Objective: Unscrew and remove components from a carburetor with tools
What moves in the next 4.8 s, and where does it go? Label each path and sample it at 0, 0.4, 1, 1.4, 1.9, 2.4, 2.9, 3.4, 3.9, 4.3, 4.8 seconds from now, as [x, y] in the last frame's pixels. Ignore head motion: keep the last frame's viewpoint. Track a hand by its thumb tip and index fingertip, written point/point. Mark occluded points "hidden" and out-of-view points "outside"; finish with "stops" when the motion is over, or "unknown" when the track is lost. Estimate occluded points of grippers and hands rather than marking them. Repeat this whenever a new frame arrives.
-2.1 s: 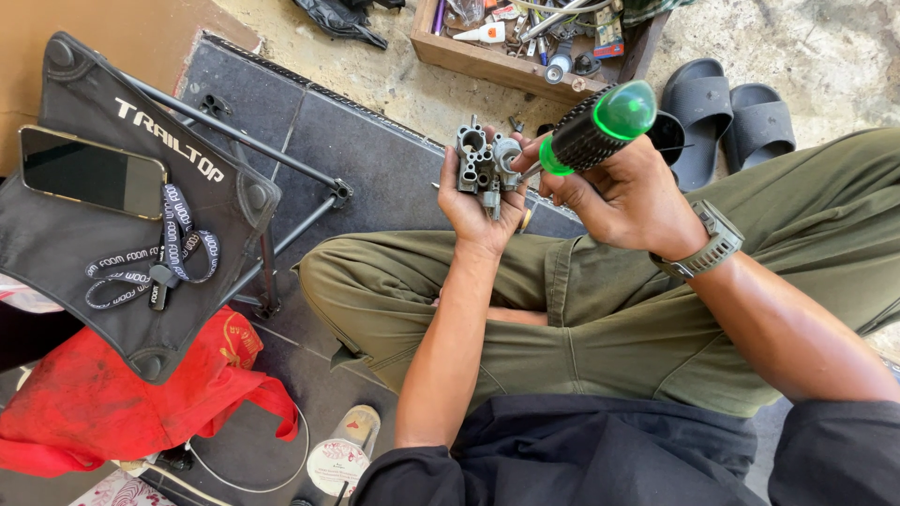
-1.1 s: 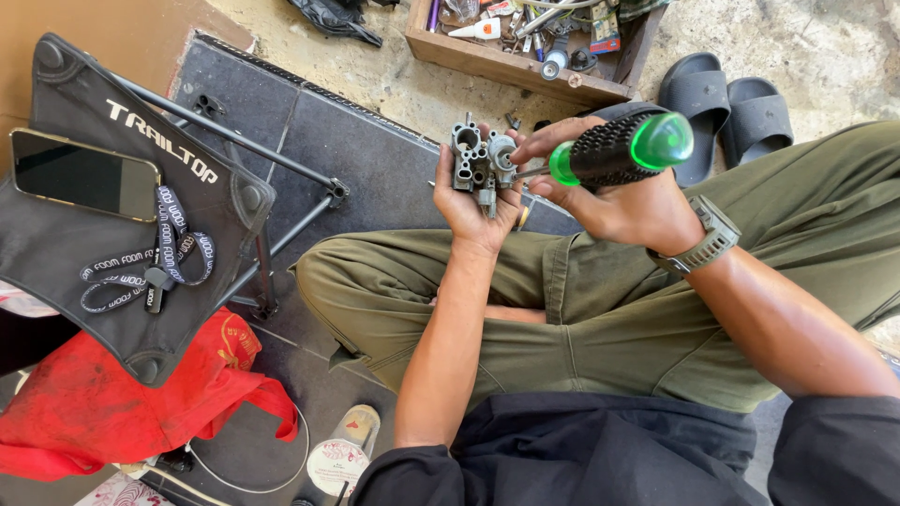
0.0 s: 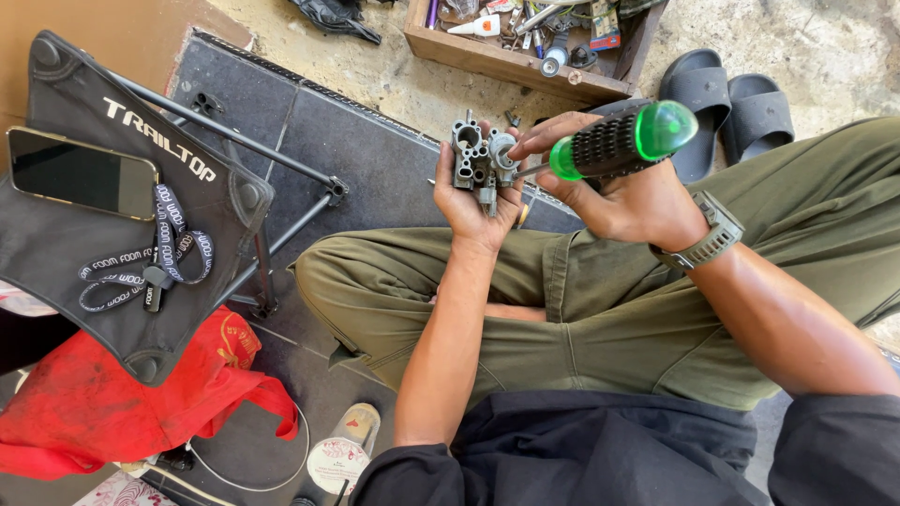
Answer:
grey metal carburetor body: [482, 162] [485, 159] [483, 161] [481, 161] [480, 160] [473, 163] [449, 160] [418, 158] [410, 154] [406, 154] [404, 158]
green and black screwdriver: [605, 148] [604, 139] [591, 141] [599, 136] [600, 139] [604, 156] [614, 149] [584, 165] [574, 159] [552, 183] [547, 193]
left hand: [444, 140]/[481, 122] [448, 138]/[488, 122] [443, 144]/[481, 128] [442, 145]/[479, 126] [441, 145]/[479, 124] [434, 150]/[470, 129] [407, 154]/[431, 122] [375, 150]/[389, 112] stops
right hand: [530, 179]/[527, 156] [525, 175]/[534, 160] [535, 180]/[541, 122] [545, 179]/[585, 130] [558, 179]/[552, 115] [550, 187]/[573, 143] [560, 170]/[590, 135] [583, 204]/[602, 135] [605, 172]/[596, 133] [562, 201]/[564, 166] [558, 213]/[551, 177]

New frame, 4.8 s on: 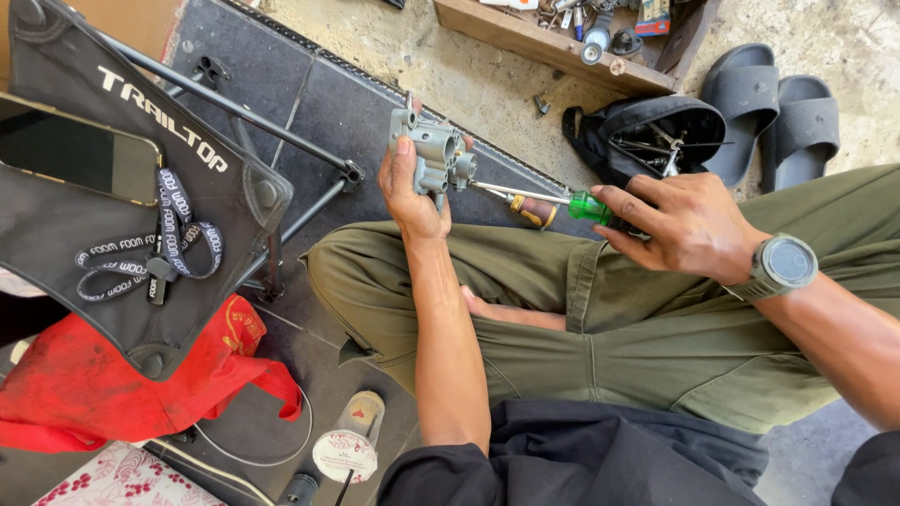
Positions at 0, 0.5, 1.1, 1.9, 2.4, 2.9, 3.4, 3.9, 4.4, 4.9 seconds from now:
grey metal carburetor body: [433, 155] [438, 158] [439, 159] [453, 166] [489, 168] [486, 161] [471, 159] [477, 151] [455, 155] [448, 154]
green and black screwdriver: [588, 207] [583, 229] [611, 270] [791, 215] hidden [793, 309] [813, 175] [626, 52] [512, 197] [511, 212]
left hand: [404, 144]/[415, 104] [409, 146]/[419, 105] [411, 150]/[419, 105] [404, 147]/[441, 104] [443, 152]/[485, 109] [448, 150]/[478, 105] [423, 141]/[462, 100] [433, 133]/[477, 97] [407, 135]/[450, 93] [402, 134]/[440, 93]
right hand: [597, 229]/[594, 190] [606, 229]/[605, 195] [609, 234]/[607, 197] [661, 170]/[652, 127] [523, 208]/[556, 177] [532, 190]/[564, 177] [611, 107]/[617, 101] [603, 69]/[606, 70] [506, 184]/[505, 155] [496, 193]/[503, 174]

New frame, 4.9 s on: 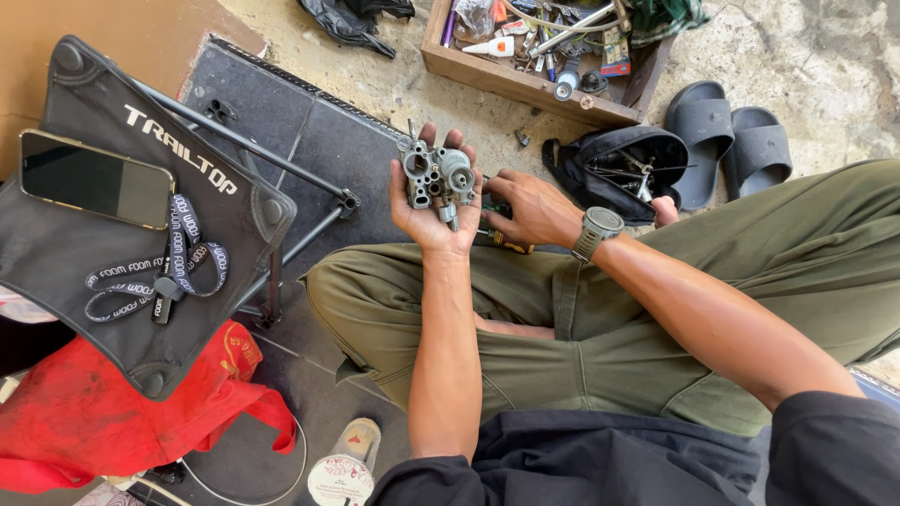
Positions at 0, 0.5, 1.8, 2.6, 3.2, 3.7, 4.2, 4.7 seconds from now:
grey metal carburetor body: [437, 179] [441, 175] [478, 180] [473, 177] [467, 176] stops
green and black screwdriver: [491, 207] [510, 212] stops
small coil spring: [586, 103] hidden [518, 177] [513, 173] [499, 181] stops
left hand: [395, 161]/[428, 125] [401, 161]/[436, 127] [440, 157]/[478, 130] [433, 157]/[470, 130] stops
right hand: [483, 215]/[488, 198] [580, 99]/[570, 100] [517, 191]/[518, 170] [511, 186]/[499, 156] [496, 195]/[496, 181] [500, 197]/[494, 178] [498, 194]/[493, 172] [499, 195]/[501, 179]

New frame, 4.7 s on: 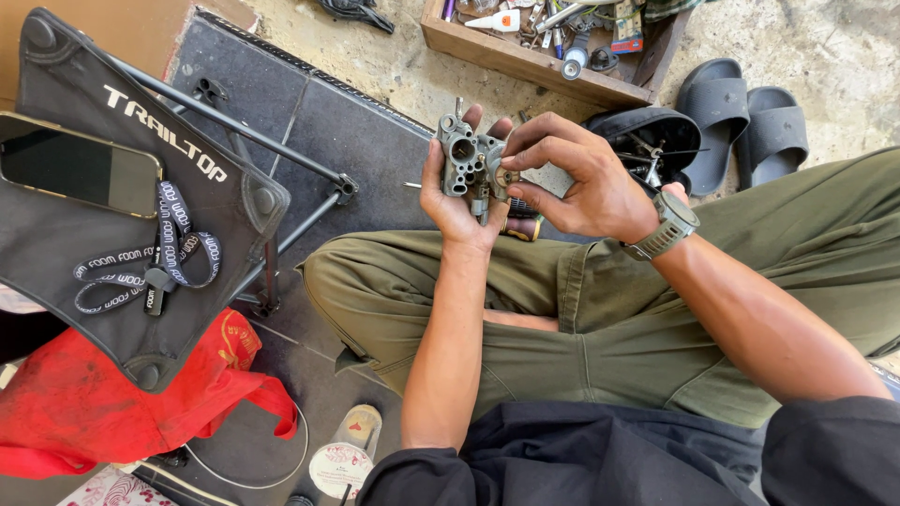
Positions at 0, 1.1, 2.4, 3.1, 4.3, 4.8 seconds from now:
small coil spring: [506, 174] [503, 172] [505, 167] [497, 168] [488, 170] [481, 165]
left hand: [433, 144]/[471, 110] [426, 146]/[462, 110] [421, 146]/[450, 112] [418, 148]/[454, 115] [419, 155]/[451, 127] [420, 152]/[458, 120]
right hand: [506, 186]/[509, 169] [509, 178]/[505, 175] [510, 175]/[525, 172] [509, 179]/[508, 178] [502, 209]/[494, 184] [618, 19]/[605, 15]

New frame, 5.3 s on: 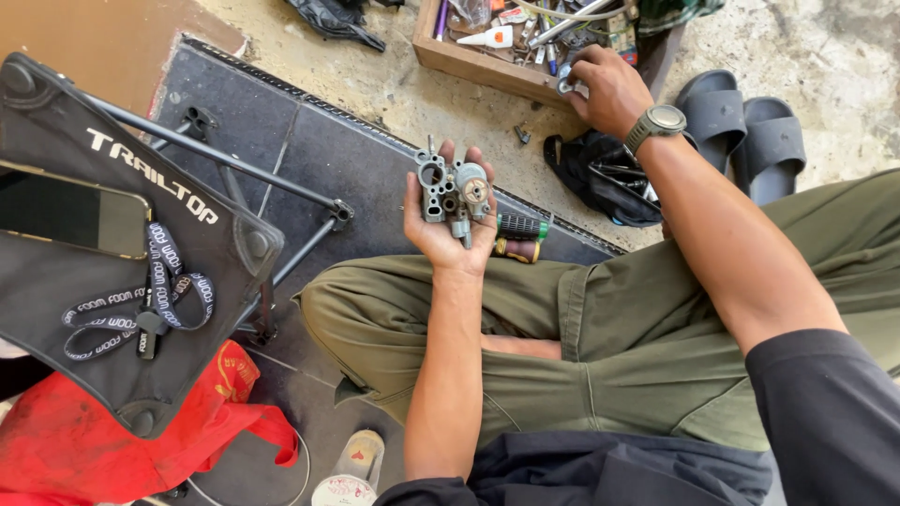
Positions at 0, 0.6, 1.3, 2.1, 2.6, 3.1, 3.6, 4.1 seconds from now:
grey metal carburetor body: [451, 191] [465, 191] [477, 194] [476, 193] [473, 192] [455, 193] [460, 192] [449, 200]
small coil spring: [475, 191] [491, 193] [502, 199] hidden hidden hidden hidden hidden
round silver metal cap: [567, 84] [562, 117] [551, 187] [509, 222] [506, 218] [478, 195] [485, 194] [473, 201]
left hand: [413, 177]/[450, 144] [423, 174]/[464, 147] [437, 171]/[476, 146] [437, 173]/[477, 145] [434, 176]/[472, 147] [416, 176]/[455, 144] [422, 175]/[459, 145] [412, 185]/[448, 155]
right hand: [565, 94]/[575, 83] [585, 50]/[595, 56] [546, 208]/[563, 149] [503, 236]/[508, 214] [504, 240]/[507, 205] [567, 82]/[569, 77] [552, 76]/[547, 80] [572, 106]/[556, 112]

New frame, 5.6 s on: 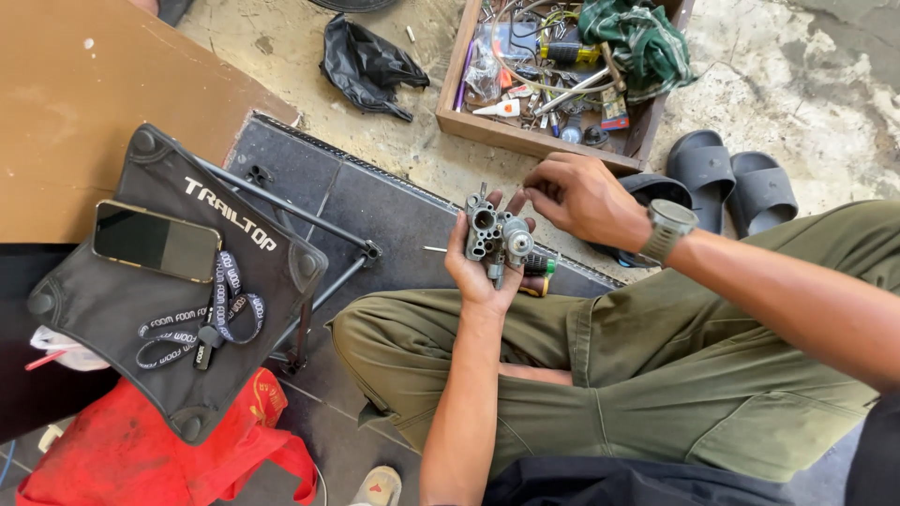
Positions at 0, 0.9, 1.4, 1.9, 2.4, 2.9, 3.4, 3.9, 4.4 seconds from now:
grey metal carburetor body: [496, 236] [502, 240] [503, 240] [502, 240] [505, 239] [508, 237] stops
round silver metal cap: [520, 245] [524, 251] [524, 251] [523, 252] [527, 252] [531, 251] [534, 253] stops
left hand: [461, 212]/[496, 190] [470, 216]/[507, 197] [471, 215]/[515, 199] [472, 213]/[516, 198] [472, 213]/[516, 195] [476, 214]/[519, 197] stops

